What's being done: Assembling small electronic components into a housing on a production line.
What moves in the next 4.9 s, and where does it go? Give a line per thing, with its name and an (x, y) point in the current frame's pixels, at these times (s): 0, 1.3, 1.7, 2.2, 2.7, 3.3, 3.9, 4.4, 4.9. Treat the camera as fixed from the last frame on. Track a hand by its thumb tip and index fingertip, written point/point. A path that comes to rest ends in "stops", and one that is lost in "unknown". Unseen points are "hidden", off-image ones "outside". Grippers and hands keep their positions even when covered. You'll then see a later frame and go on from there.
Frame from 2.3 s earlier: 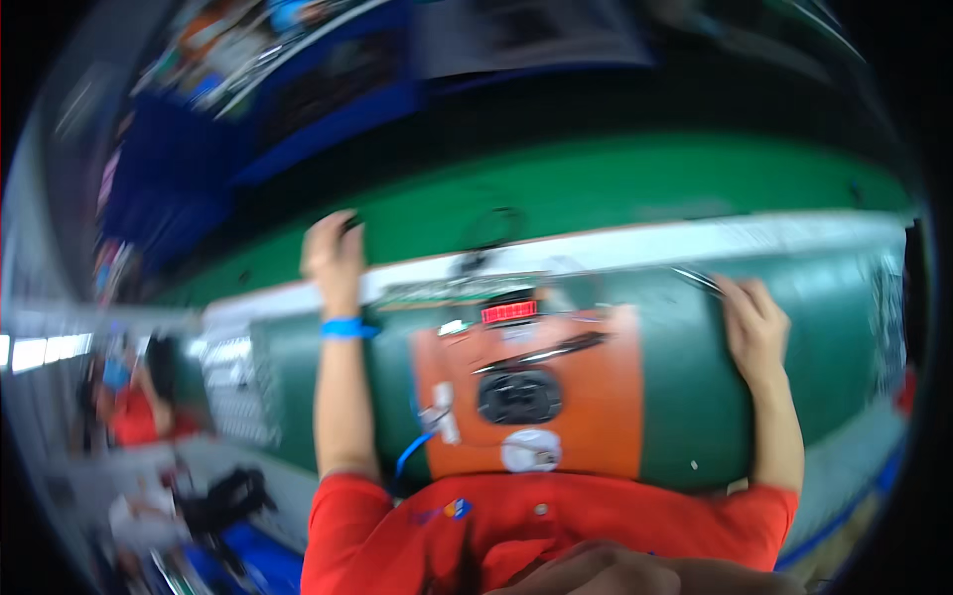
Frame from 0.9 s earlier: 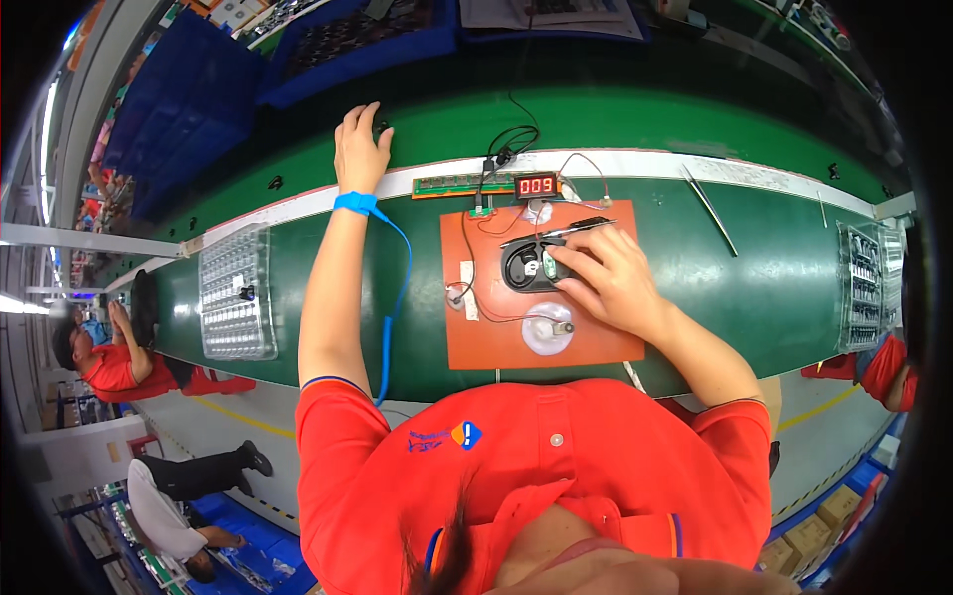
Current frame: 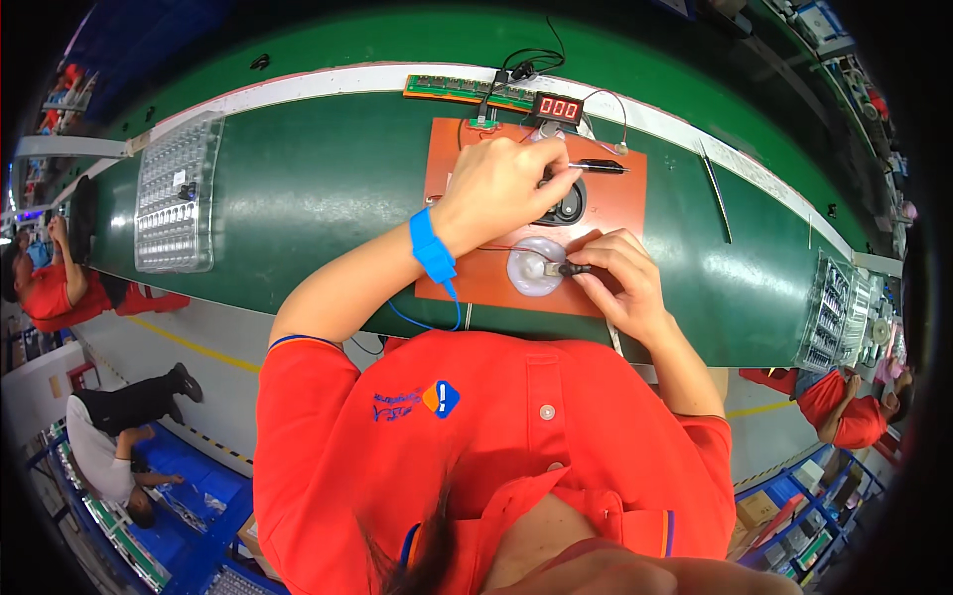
black earbud with green circuit board: (573, 269) (738, 128) stops
black earbud with green circuit board: hidden (564, 194) (578, 244) (573, 267) (698, 74) (689, 77) stops
black earbud with green circuit board: hidden (374, 58) (556, 176) (577, 192) (577, 192) (569, 181) (568, 195) (584, 255) (605, 235)
left hand: (570, 179)/(550, 175) (381, 61)/(371, 48) (570, 178)/(563, 166) (374, 53)/(366, 46) (334, 50)/(311, 31) (300, 61)/(295, 55) (301, 70)/(287, 64) (294, 65)/(283, 59) (295, 79)/(284, 70)
right hand: (581, 279)/(579, 258) (569, 213)/(573, 172) (575, 253)/(580, 226) (591, 271)/(589, 263) (692, 75)/(695, 71) (596, 190)/(588, 160) (576, 205)/(582, 176) (591, 263)/(591, 251) (599, 242)/(600, 230)

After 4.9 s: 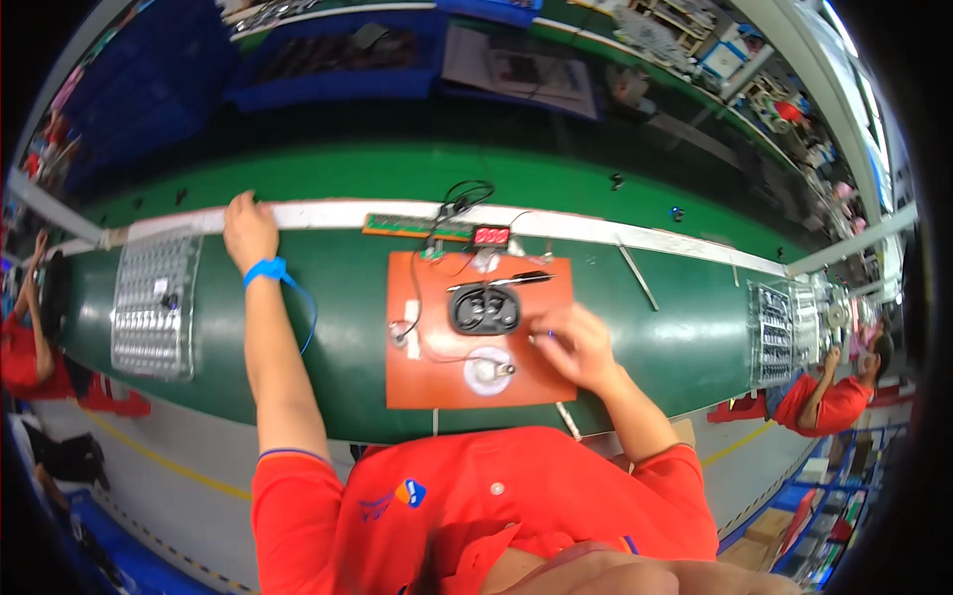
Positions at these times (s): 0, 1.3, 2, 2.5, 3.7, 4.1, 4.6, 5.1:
black earbud with green circuit board: (539, 338) (642, 207) stops
black earbud with green circuit board: (180, 196) hidden (494, 288) (489, 302) (517, 309) (523, 364) (519, 362) (612, 180)
left hand: (258, 204)/(249, 194) (179, 194)/(181, 186) (497, 292)/(497, 277) (448, 233)/(438, 227) (331, 174)/(332, 166) (337, 175)/(337, 168) (361, 185)/(356, 204) (375, 194)/(371, 198)
right hand: (535, 344)/(534, 334) (763, 412)/(743, 399) (798, 462)/(788, 468) (770, 462)/(759, 464) (510, 323)/(517, 303) (531, 368)/(529, 355) (532, 352)/(532, 346) (612, 172)/(598, 160)

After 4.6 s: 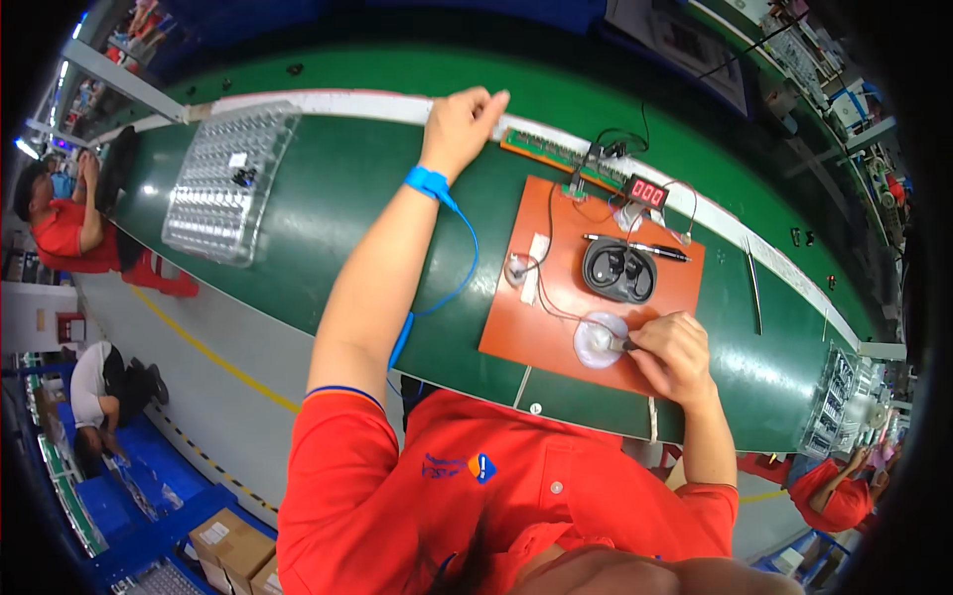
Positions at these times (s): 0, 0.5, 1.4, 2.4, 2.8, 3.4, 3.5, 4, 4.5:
black earbud with green circuit board: (625, 344) (817, 237) stops
black earbud with green circuit board: (295, 68) (295, 68) (295, 68) (295, 68) (337, 71) (421, 83) (492, 131) (560, 191) (642, 280)
black earbud with green circuit board: hidden hidden hidden hidden (287, 47) (287, 47) (287, 47) (287, 47) (288, 79)
left hand: (504, 100)/(491, 120) (514, 116)/(507, 120) (483, 118)/(477, 122) (474, 118)/(470, 120) (389, 77)/(393, 58) (423, 98)/(427, 80) (490, 142)/(491, 122) (641, 270)/(635, 254) (332, 77)/(334, 59)
right hand: (643, 338)/(650, 332) (776, 177)/(763, 160) unknown

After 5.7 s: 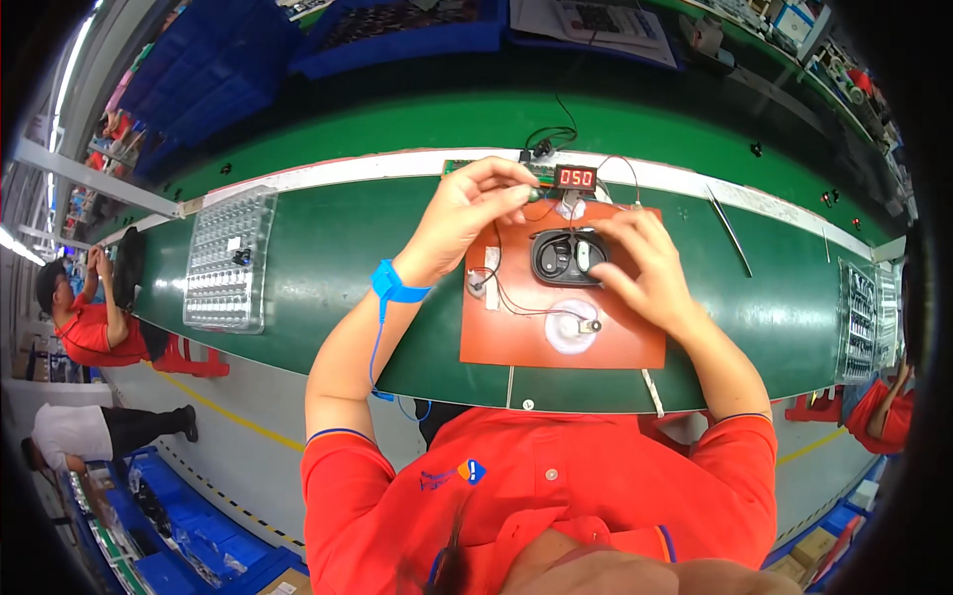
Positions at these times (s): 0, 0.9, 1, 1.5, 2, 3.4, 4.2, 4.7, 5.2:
black earbud with green circuit board: (582, 256) (597, 303) (599, 321) (592, 322) (647, 238) (756, 163) stops
black earbud with green circuit board: (539, 190) (557, 223) (561, 226) (578, 263) (579, 253) (594, 321) (674, 138) (695, 139) (695, 139)
black earbud with green circuit board: hidden hidden hidden hidden hidden (268, 154) (296, 149) (593, 231) (586, 249)
left hand: (520, 192)/(528, 179) (557, 216)/(567, 213) (562, 216)/(572, 214) (581, 250)/(590, 244) (564, 236)/(575, 228) (398, 130)/(398, 125) (286, 154)/(293, 142) (597, 252)/(589, 235) (384, 134)/(377, 123)
right hand: (598, 268)/(602, 232) (606, 315)/(607, 293) (611, 328)/(610, 314) (603, 332)/(602, 317) (643, 245)/(650, 230) (610, 326)/(609, 315) (677, 143)/(680, 126) (621, 251)/(620, 219) (599, 287)/(592, 238)

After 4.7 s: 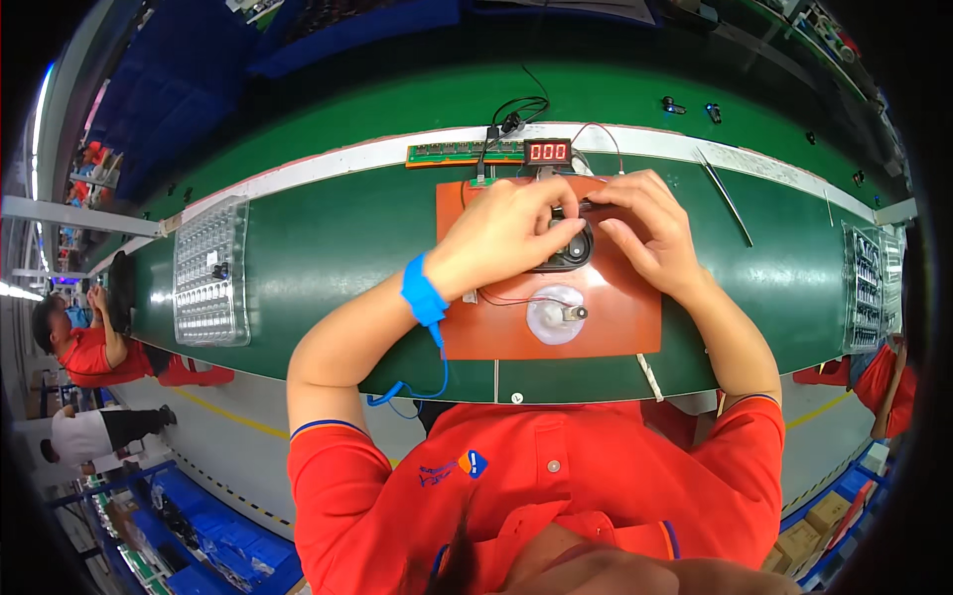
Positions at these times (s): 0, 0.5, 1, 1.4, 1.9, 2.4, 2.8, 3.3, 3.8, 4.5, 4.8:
metal tweezers: (725, 198) (725, 198) (725, 198) (725, 198) (725, 198) (725, 198) (725, 198) (725, 198) (702, 167) (663, 124) (641, 123)
black earbud with green circuit board: (563, 220) (557, 237) (558, 226) (552, 226) (551, 226) (592, 279) (579, 306) (597, 304) (704, 93) (696, 72) (696, 72)
black earbud with green circuit board: hidden hidden hidden hidden (298, 129) (558, 185) (540, 211) (573, 244) (568, 242) (561, 239) (561, 239)
left hand: (578, 234)/(568, 214) (347, 125)/(339, 114) (230, 177)/(226, 174) (214, 185)/(209, 182) (299, 140)/(299, 118) (548, 191)/(560, 168) (527, 218)/(541, 190) (547, 244)/(575, 228) (538, 259)/(575, 249) (358, 148)/(367, 141) (365, 151)/(374, 145)
right hand: (605, 229)/(601, 195) (584, 269)/(572, 218) (581, 285)/(583, 228) (576, 288)/(574, 232) (576, 263)/(576, 221) (603, 295)/(599, 271) (597, 316)/(593, 303) (588, 323)/(587, 308) (668, 107)/(676, 97) (682, 150)/(680, 138) (666, 149)/(656, 135)

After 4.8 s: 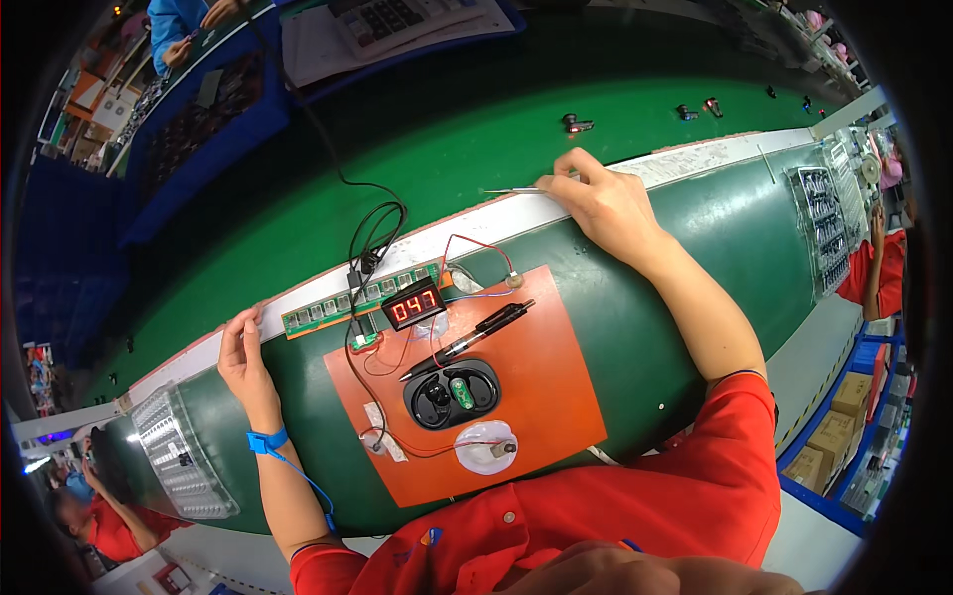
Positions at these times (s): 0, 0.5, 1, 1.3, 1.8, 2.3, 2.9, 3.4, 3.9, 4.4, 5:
metal tweezers: (524, 190) (537, 185) (560, 180) (573, 173) (589, 175) (603, 179) (624, 175) (645, 167) (655, 167) (665, 164) (677, 161)
right hand: (565, 195)/(549, 184) (580, 192)/(563, 181) (596, 185)/(585, 181) (606, 180)/(597, 174) (622, 180)/(616, 172) (633, 178)/(627, 173) (638, 184)/(635, 179) (654, 179)/(650, 174) (665, 179)/(661, 174) unknown

